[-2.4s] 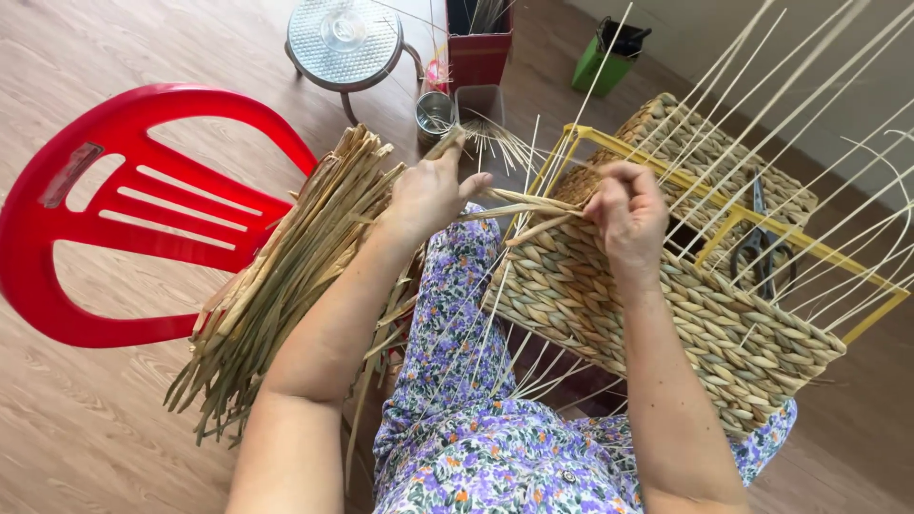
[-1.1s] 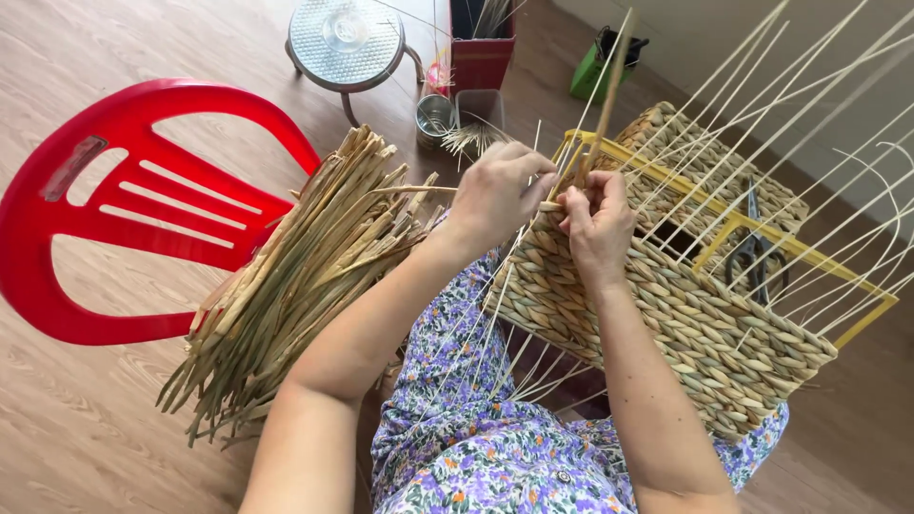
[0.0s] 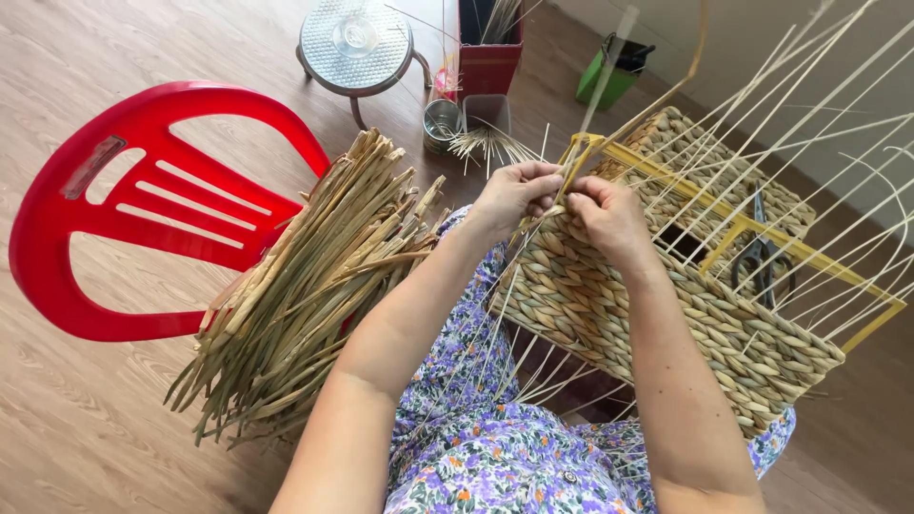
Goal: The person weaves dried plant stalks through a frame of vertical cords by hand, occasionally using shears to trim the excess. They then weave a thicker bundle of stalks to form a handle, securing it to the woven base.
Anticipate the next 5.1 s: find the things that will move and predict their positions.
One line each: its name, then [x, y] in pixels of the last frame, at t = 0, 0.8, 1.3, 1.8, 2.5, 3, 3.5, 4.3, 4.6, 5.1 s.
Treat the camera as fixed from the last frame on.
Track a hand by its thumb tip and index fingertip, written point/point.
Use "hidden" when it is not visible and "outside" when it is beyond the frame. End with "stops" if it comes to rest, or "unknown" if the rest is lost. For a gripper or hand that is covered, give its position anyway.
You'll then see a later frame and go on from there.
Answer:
dried plant stalk: [650, 110] [475, 165] [447, 131] [452, 126] [485, 130] [474, 156] [650, 279] [608, 189] [594, 224] [609, 257]
dried plant stalk: [414, 254] [461, 239] [447, 218] [459, 185] [575, 176] [587, 170] [554, 311] [584, 374] [635, 360] [686, 288]
left hand: [556, 179]/[564, 175] [425, 138]/[441, 132] [531, 234]/[523, 219] [528, 190]/[534, 191] [542, 212]/[563, 208] [536, 190]/[539, 192] [561, 210]/[564, 197] [565, 198]/[566, 191] [575, 205]/[584, 197] [574, 208]/[575, 208]
right hand: [573, 196]/[564, 186] [547, 193]/[539, 174] [530, 198]/[533, 188] [534, 186]/[532, 178] [584, 198]/[591, 180] [591, 245]/[593, 225] [555, 386]/[548, 372] [563, 224]/[561, 217] [605, 238]/[617, 233] [627, 239]/[621, 225]

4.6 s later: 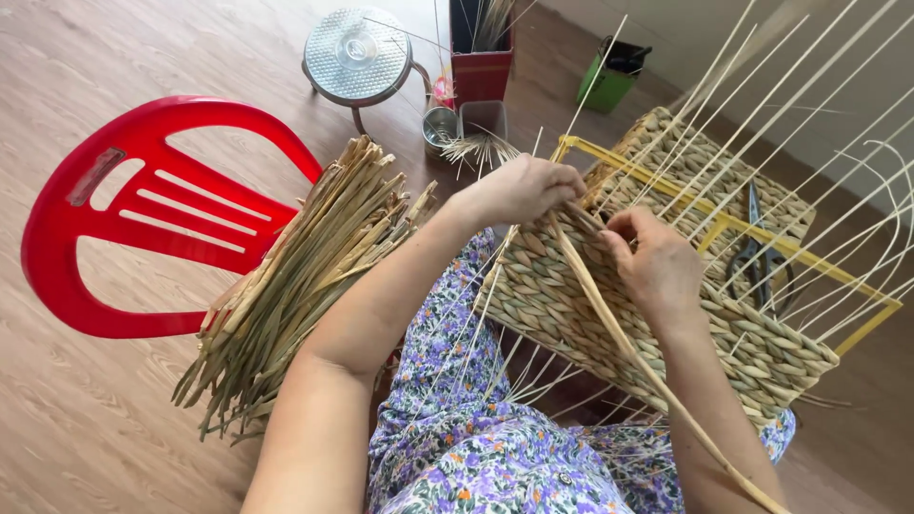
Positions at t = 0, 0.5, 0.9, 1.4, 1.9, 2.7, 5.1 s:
partly woven basket on yellow frame: [663, 311] [662, 311] [661, 312] [666, 307] [666, 304] [666, 302] [683, 307]
dried plant stalk: [591, 221] [606, 254] [595, 233] [602, 296] [625, 331] [625, 219] [696, 270]
dried plant stalk: [636, 357] [684, 283] [698, 182] [627, 236] [624, 244] [633, 306] [630, 302]
left hand: [572, 203]/[580, 195] [570, 206]/[571, 206] [569, 193]/[569, 187] [587, 213]/[600, 209] [578, 196]/[583, 176] [590, 211]/[598, 205] [599, 216]/[601, 200]
right hand: [602, 235]/[615, 230] [624, 235]/[617, 221] [629, 185]/[625, 173] [643, 249]/[652, 232] [592, 295]/[581, 277] [631, 231]/[649, 216] unknown

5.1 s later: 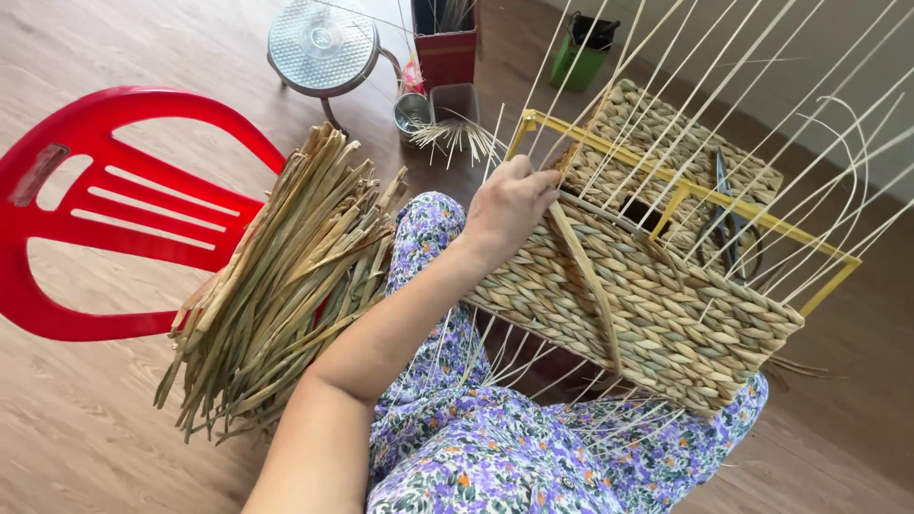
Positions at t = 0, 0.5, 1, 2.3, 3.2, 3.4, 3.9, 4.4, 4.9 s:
dried plant stalk: [650, 243] [682, 320] [680, 315] [608, 288] [602, 232] [785, 311] [741, 200] [646, 230] [731, 299]
dried plant stalk: [590, 278] [583, 285] [572, 287] [675, 223] [623, 231] [614, 233] [608, 246] [656, 305] [611, 247]
left hand: [555, 195]/[557, 178] [540, 200]/[538, 190] [555, 196]/[550, 181] [573, 198]/[564, 199] [581, 202]/[585, 186] [599, 208]/[590, 206] [583, 194]/[585, 191] [606, 210]/[615, 200] [596, 190]/[595, 171]

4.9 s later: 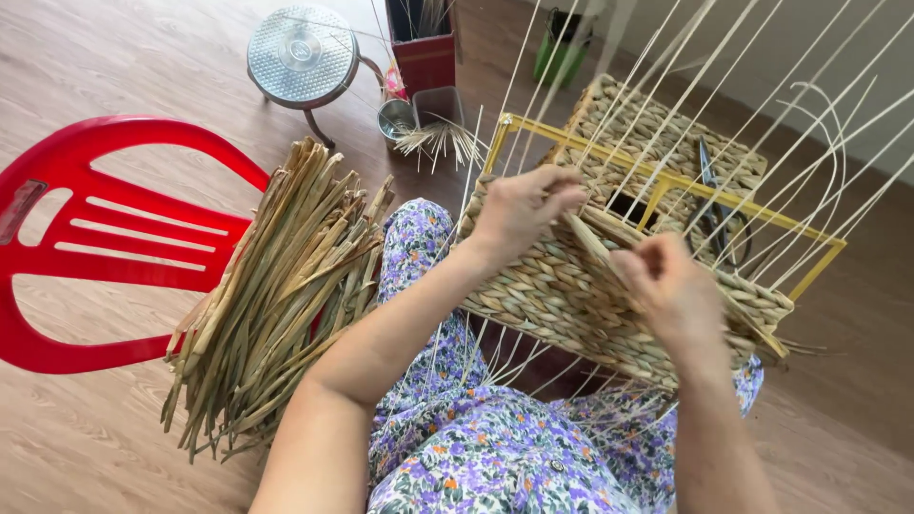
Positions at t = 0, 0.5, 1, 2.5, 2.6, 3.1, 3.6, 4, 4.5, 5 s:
dried plant stalk: [721, 297] [636, 245] [621, 265] [609, 264] [637, 248] [725, 236] [665, 264] [663, 262] [732, 313] [661, 261]
dried plant stalk: [600, 250] [661, 200] [730, 112] [691, 261] [687, 266] [671, 290] [657, 311] [662, 313] [637, 253] [753, 209]
left hand: [580, 194]/[579, 175] [613, 217]/[597, 206] [604, 206]/[603, 198] [619, 215]/[609, 203] [617, 215]/[614, 206] [607, 227]/[608, 213] [619, 221]/[621, 220] [644, 214]/[643, 214] [642, 210]/[642, 204] [648, 236]/[638, 222]
right hand: [616, 255]/[638, 261] [647, 219]/[649, 211] [666, 209]/[663, 211] [615, 291]/[623, 276] [655, 268]/[655, 253] [640, 210]/[642, 193] [710, 246]/[712, 222] [680, 273]/[691, 273] [630, 264]/[649, 249] [684, 247]/[711, 248]

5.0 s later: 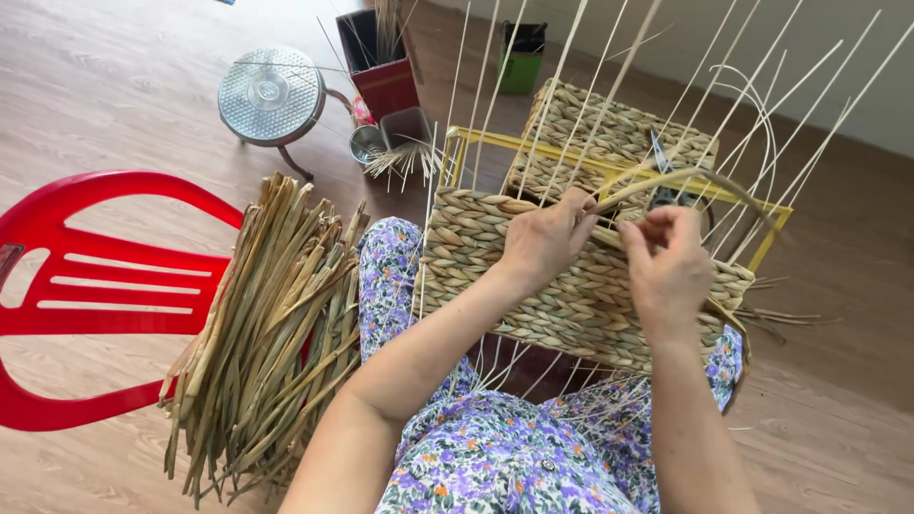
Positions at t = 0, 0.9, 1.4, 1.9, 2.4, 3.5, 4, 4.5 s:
partly woven basket on yellow frame: [586, 266] [588, 258] [593, 258] [591, 267] [595, 290] [601, 299] [602, 300] [607, 293]
black-handled metal shears: [663, 171] [663, 171] [663, 171] [663, 171] [663, 171] [663, 171] [663, 171] [684, 204]
dried plant stalk: [614, 240] [612, 247] [614, 251] [631, 282] [666, 309] [687, 342] [682, 304] [682, 304]
dried plant stalk: [685, 176] [619, 197] [649, 231] [679, 265] [709, 299] stops
left hand: [596, 218]/[585, 205] [594, 212]/[593, 210] [501, 213]/[503, 194] [431, 279]/[429, 251] [436, 291]/[435, 263] [450, 307]/[445, 278] [451, 304]/[449, 274] [452, 301]/[450, 272]
right hand: [625, 223]/[651, 220] [620, 211]/[624, 202] [630, 206]/[624, 211] [725, 303]/[732, 293] [762, 348]/[750, 329] [759, 352]/[756, 340] outside/[875, 337] [718, 239]/[717, 238]

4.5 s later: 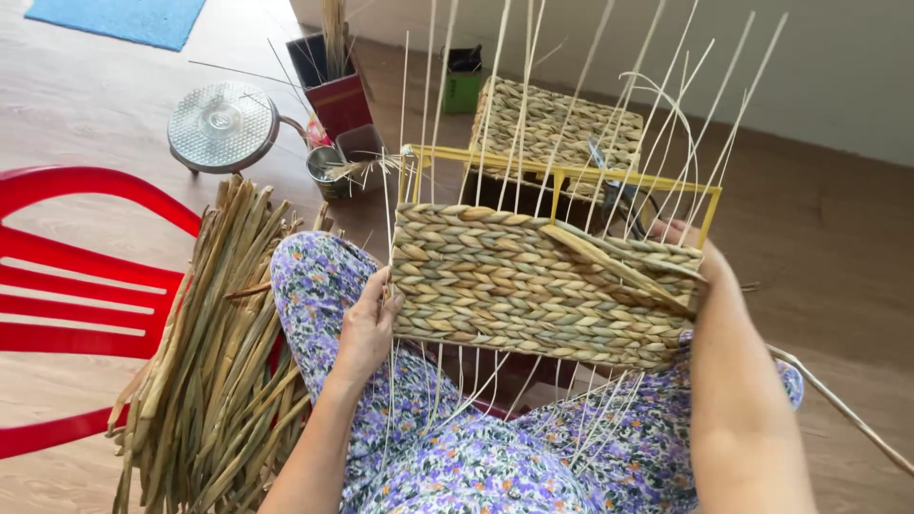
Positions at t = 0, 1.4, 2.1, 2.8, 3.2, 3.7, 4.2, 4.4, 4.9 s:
partly woven basket on yellow frame: [546, 274] [532, 270] [533, 261] [546, 259] [546, 260] [543, 261] [548, 249] [551, 259] [558, 263]
black-handled metal shears: [621, 196] [740, 249] [788, 197] [605, 127] [575, 132] [582, 112] stops
dried plant stalk: [628, 274] [628, 274] [628, 274] [628, 274] [628, 274] [628, 274] [615, 263] [589, 252] [622, 217]
dried plant stalk: [650, 261] [650, 261] [650, 261] [650, 261] [650, 261] [650, 261] [650, 261] [608, 247] [602, 247]
left hand: [399, 296]/[395, 269] [393, 299]/[391, 269] [542, 274]/[553, 228] [542, 277]/[554, 229] [544, 277]/[556, 231] [538, 279]/[551, 234] [524, 229]/[544, 200] [548, 231]/[577, 203] [582, 218]/[589, 203]
right hand: [653, 223]/[654, 224] [808, 269]/[792, 266] [835, 272]/[827, 254] [661, 146]/[656, 132] [622, 157]/[622, 136] [608, 184]/[620, 128] [826, 145]/[795, 159] [608, 265]/[620, 237] [643, 199]/[642, 185]

